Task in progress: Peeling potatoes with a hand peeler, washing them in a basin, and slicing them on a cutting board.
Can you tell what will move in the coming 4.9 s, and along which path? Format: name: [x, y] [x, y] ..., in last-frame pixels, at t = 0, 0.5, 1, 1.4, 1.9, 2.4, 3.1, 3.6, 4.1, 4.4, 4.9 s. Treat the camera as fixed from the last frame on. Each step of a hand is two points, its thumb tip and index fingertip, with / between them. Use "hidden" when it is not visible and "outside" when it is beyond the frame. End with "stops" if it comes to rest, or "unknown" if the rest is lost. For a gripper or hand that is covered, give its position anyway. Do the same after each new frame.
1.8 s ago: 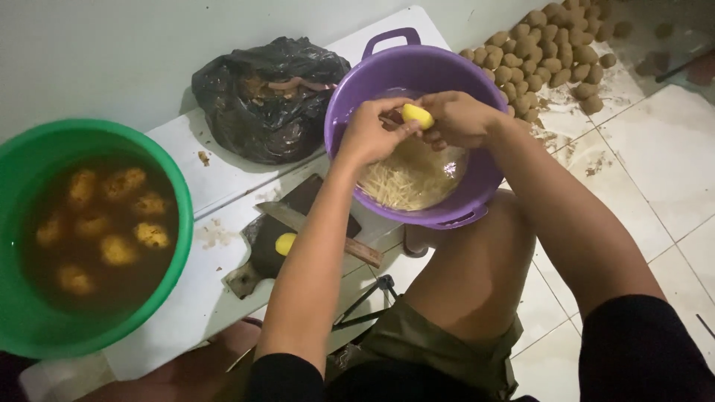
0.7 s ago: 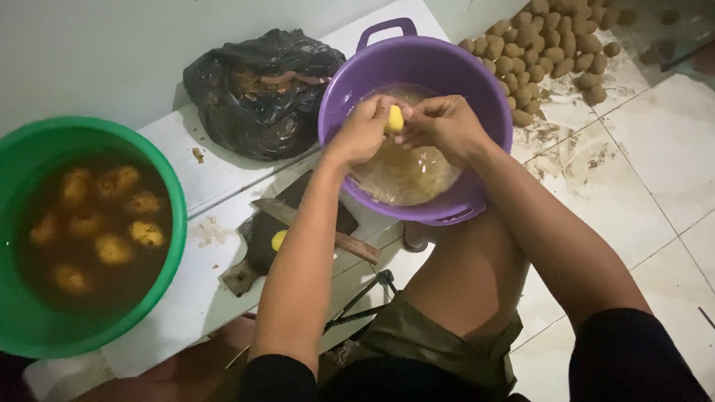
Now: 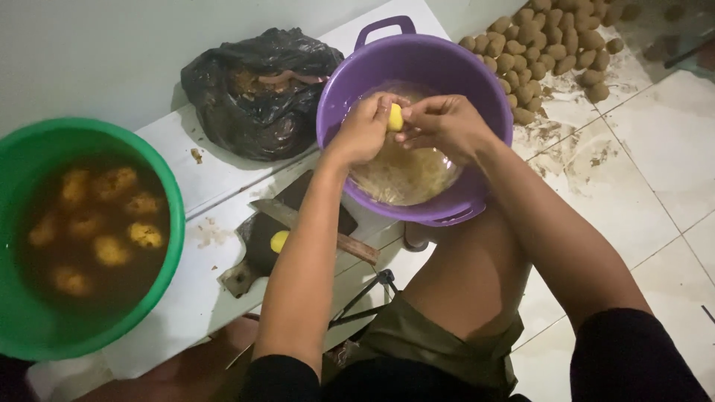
wooden-handled knife: [317, 231] [317, 231] [317, 231] [317, 231] [317, 231] [317, 231] [312, 231] [326, 226] [421, 142] [430, 135] [314, 247]
peeled yellow potato: [394, 116] [393, 115] [402, 119] [407, 124] [403, 113] [352, 115] [243, 221] [236, 234] [257, 239] [268, 241] [284, 245]
left hand: [388, 98]/[404, 105] [384, 95]/[405, 105] [403, 111]/[412, 117] [401, 116]/[390, 104] [399, 131]/[390, 98] [354, 116]/[353, 98] [240, 218]/[226, 202] [230, 230]/[221, 212] [314, 207]/[308, 189] [304, 210]/[294, 194] [292, 257]/[286, 236]
right hand: [400, 117]/[404, 120] [394, 112]/[396, 119] [408, 95]/[409, 114] [406, 129]/[406, 113] [410, 120]/[406, 103] [407, 136]/[398, 124] [340, 260]/[335, 225] [347, 258]/[344, 237] [430, 182]/[439, 163] [430, 181]/[451, 156] [340, 276]/[337, 255]

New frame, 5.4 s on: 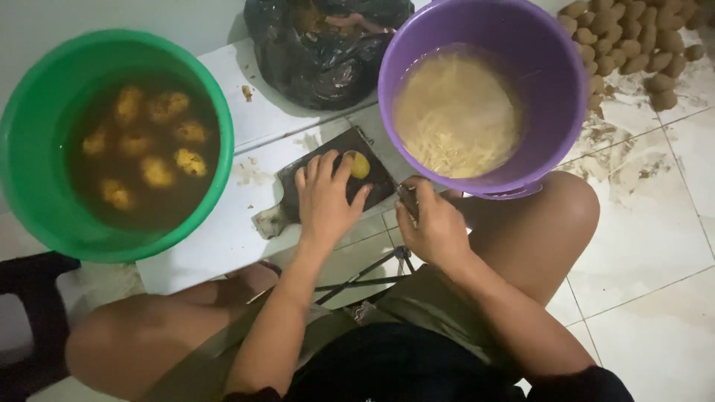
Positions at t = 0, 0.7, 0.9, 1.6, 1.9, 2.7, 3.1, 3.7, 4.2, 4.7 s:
purple plastic basin: [481, 95] [481, 95] [483, 95] [510, 25] [508, 11] [488, 56] stops
wooden-handled knife: [400, 192] [496, 110] [526, 79] [545, 22] [535, 9] [397, 151] [388, 193] [371, 193] [366, 193] [364, 191]
left hand: [366, 187]/[349, 159] [392, 158]/[377, 144] [434, 142]/[403, 142] [450, 82]/[451, 79] [445, 67]/[447, 71] [359, 186]/[344, 150] [359, 184]/[355, 162] [348, 180]/[348, 170] [346, 179]/[346, 173] [344, 179]/[346, 178]
right hand: [400, 209]/[409, 187] [498, 159]/[502, 143] [526, 110]/[544, 92] [544, 49]/[566, 55] [538, 31]/[554, 41] [409, 181]/[406, 173] [397, 219]/[400, 208] [379, 226]/[384, 215] [373, 228]/[380, 220] [372, 227]/[384, 227]

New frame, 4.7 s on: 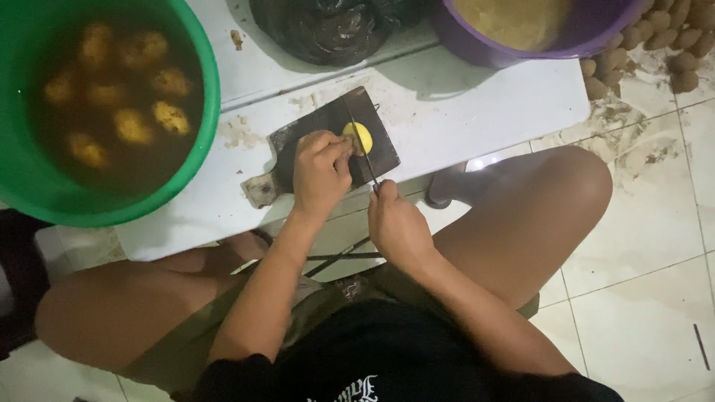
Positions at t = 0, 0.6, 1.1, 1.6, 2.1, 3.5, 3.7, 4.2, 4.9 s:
wooden-handled knife: [366, 162] [379, 171] [406, 146] [397, 150] [386, 166] [383, 158] [377, 159] [372, 162] [369, 160]
peeled yellow potato: [318, 157] [318, 157] [318, 157] [318, 157] [318, 157] [358, 134] stops
peeled yellow potato: [357, 138] [362, 137] [366, 140] [325, 119] [291, 162] [286, 168] stops
left hand: [346, 147]/[348, 146] [352, 143]/[350, 140] [350, 157]/[370, 144] [312, 130]/[322, 102] [304, 171]/[278, 151] [357, 146]/[349, 130] [355, 146]/[351, 130] [349, 145]/[354, 135] [347, 144]/[350, 137]
right hand: [373, 201]/[385, 202] [388, 209]/[396, 208] [414, 184]/[412, 186] [407, 185]/[406, 185] [394, 195]/[394, 193] [395, 192]/[396, 193] [387, 194]/[392, 194] [378, 198]/[386, 202] [375, 197]/[385, 199]

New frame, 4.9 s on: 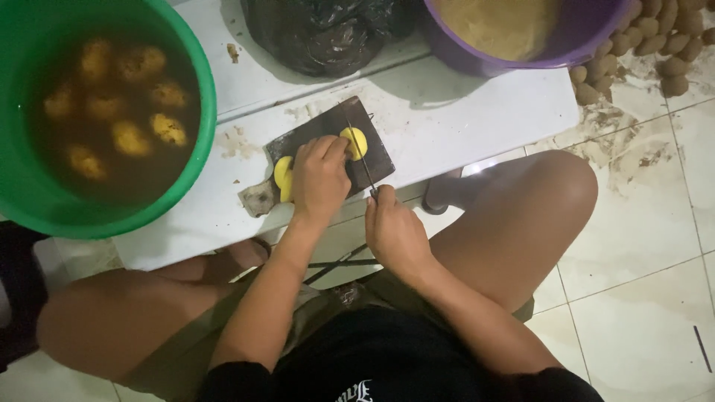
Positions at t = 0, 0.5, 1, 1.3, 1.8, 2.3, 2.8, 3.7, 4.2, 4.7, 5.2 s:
wooden-handled knife: [364, 168] [364, 168] [371, 179] [386, 174] [391, 161] [385, 164] [374, 170] [382, 168] [384, 167] [388, 166] [372, 179]
peeled yellow potato: [353, 143] [353, 143] [353, 142] [354, 143] [358, 145] [317, 159] [316, 161] [313, 165] [315, 161] [347, 166] [345, 159]
peeled potato half: hidden hidden hidden hidden hidden [354, 141] [352, 145] [300, 139] stops
left hand: [342, 152]/[345, 145] [344, 150]/[345, 144] [345, 149]/[344, 142] [340, 153]/[346, 126] [355, 156]/[359, 137] [324, 155]/[312, 142] [346, 152]/[345, 135] [296, 152]/[291, 139] [320, 172]/[306, 150] [328, 175]/[352, 163] [344, 162]/[340, 157]
right hand: [370, 204]/[380, 205] [368, 197]/[378, 201] [381, 218]/[388, 226] [398, 209]/[401, 209] [404, 195]/[403, 197] [399, 196]/[400, 200] [386, 205]/[391, 207] [395, 200]/[396, 199] [397, 201]/[397, 200] [401, 196]/[401, 197] [381, 211]/[388, 207]

